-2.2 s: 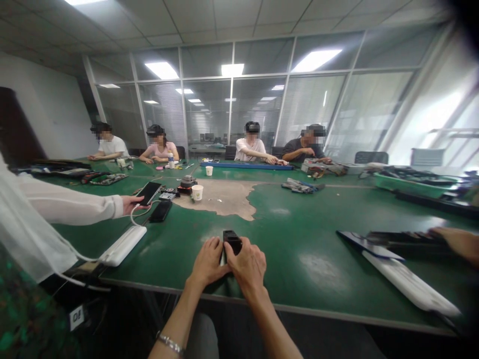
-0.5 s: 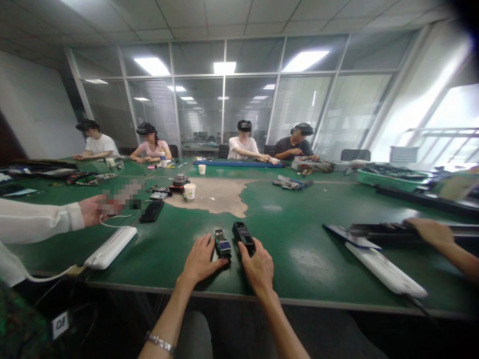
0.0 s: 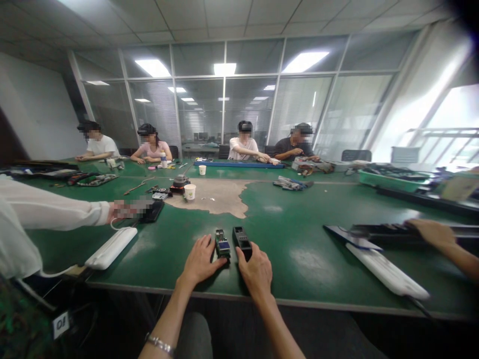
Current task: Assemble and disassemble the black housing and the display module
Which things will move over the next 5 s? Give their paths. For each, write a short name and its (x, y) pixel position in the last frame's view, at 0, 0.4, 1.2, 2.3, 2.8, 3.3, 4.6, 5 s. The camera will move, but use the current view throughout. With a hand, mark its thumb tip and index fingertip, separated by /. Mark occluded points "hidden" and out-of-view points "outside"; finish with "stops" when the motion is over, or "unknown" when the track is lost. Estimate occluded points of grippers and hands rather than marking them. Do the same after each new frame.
black plastic housing: (242, 242) (242, 243) (234, 232) (222, 242) (224, 232) (240, 234) (235, 234) (225, 233)
left hand: (226, 259)/(219, 239) (225, 258)/(219, 240) (225, 263)/(218, 240) (217, 263)/(214, 238) (225, 264)/(215, 238) (226, 261)/(215, 238) stops
right hand: (242, 248)/(250, 244) (239, 251)/(255, 241) (233, 238)/(242, 233) (218, 251)/(234, 240) (221, 238)/(230, 234) (237, 239)/(246, 236) (234, 241)/(241, 237) (224, 238)/(231, 237)

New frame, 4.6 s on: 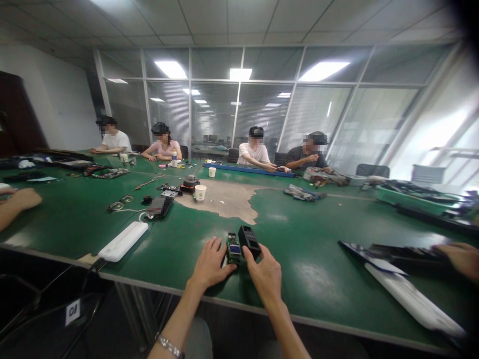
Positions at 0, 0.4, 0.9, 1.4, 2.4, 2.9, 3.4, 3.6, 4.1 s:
black plastic housing: (249, 241) (238, 239) (235, 242) (234, 249) (236, 243) (263, 247) (258, 248) stops
right hand: (248, 248)/(254, 245) (237, 243)/(244, 243) (233, 247)/(240, 246) (230, 257)/(240, 249) (234, 250)/(240, 246) (263, 253)/(267, 249) (256, 256)/(264, 250) (254, 256)/(272, 247) (253, 256)/(267, 248)

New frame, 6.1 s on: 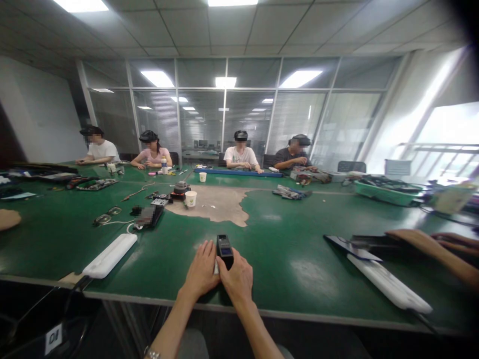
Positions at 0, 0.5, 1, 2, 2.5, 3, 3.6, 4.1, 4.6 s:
black plastic housing: (225, 249) (240, 236) (245, 248) (244, 249) (237, 241) (224, 243) stops
left hand: (220, 269)/(217, 245) (229, 272)/(219, 245) (228, 265)/(219, 247) (226, 264)/(221, 249) (227, 269)/(220, 249) (221, 268)/(218, 248) (216, 267)/(214, 243) (216, 267)/(214, 243) (220, 267)/(215, 245)
right hand: (222, 258)/(230, 249) (239, 243)/(245, 236) (245, 254)/(250, 247) (242, 255)/(258, 246) (237, 246)/(241, 243) (220, 247)/(228, 246) (220, 259)/(234, 246) (221, 259)/(234, 247) (222, 254)/(228, 248)

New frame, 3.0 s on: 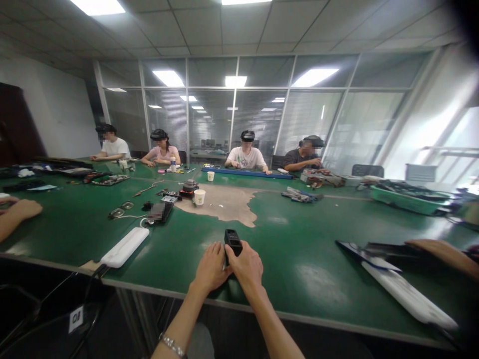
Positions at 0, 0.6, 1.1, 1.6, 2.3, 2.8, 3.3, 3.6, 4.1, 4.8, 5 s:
black plastic housing: (234, 242) (232, 248) (233, 248) (234, 245) (260, 243) (256, 248) (255, 248) (250, 241) (235, 239) (233, 244) (234, 249)
right hand: (230, 246)/(238, 245) (230, 257)/(243, 245) (230, 257)/(243, 247) (232, 253)/(238, 247) (260, 251)/(266, 246) (256, 257)/(261, 251) (253, 256)/(263, 249) (250, 249)/(255, 245) (235, 246)/(240, 242) (232, 252)/(239, 249) (231, 257)/(242, 248)

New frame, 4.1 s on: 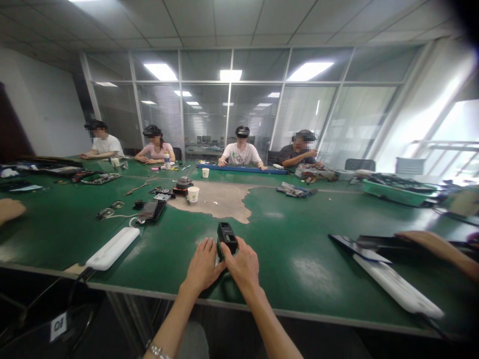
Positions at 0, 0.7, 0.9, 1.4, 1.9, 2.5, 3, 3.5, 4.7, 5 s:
black plastic housing: (228, 236) (226, 242) (226, 246) (225, 246) (235, 231) (245, 245) (244, 247) (244, 247) (225, 240) (224, 243)
right hand: (226, 244)/(232, 239) (224, 250)/(231, 247) (223, 255)/(234, 245) (223, 255)/(229, 252) (233, 239)/(240, 235) (243, 251)/(250, 248) (240, 255)/(260, 243) (242, 256)/(251, 249) (222, 242)/(230, 243) (222, 247)/(229, 248)

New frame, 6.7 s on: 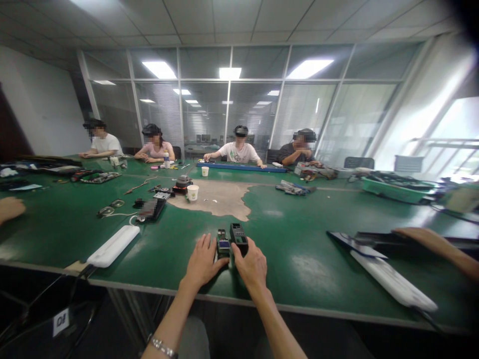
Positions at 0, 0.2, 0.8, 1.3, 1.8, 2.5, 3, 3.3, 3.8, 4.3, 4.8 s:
black plastic housing: (239, 237) (240, 240) (241, 243) (241, 243) (240, 238) (226, 235) (223, 239) (224, 243) (224, 242) (238, 230) (240, 242)
left hand: (228, 259)/(218, 240) (227, 257)/(220, 241) (227, 257)/(219, 243) (227, 258)/(220, 243) (227, 258)/(220, 242) (223, 257)/(219, 240) (217, 260)/(215, 239) (215, 258)/(214, 236) (216, 257)/(213, 236) (226, 257)/(218, 239) (225, 255)/(220, 241)
right hand: (237, 244)/(244, 239) (238, 247)/(245, 242) (237, 251)/(254, 240) (238, 251)/(252, 241) (239, 244)/(246, 239) (224, 239)/(231, 236) (222, 245)/(230, 242) (222, 254)/(234, 243) (222, 249)/(230, 243) (236, 238)/(242, 233) (239, 250)/(247, 244)

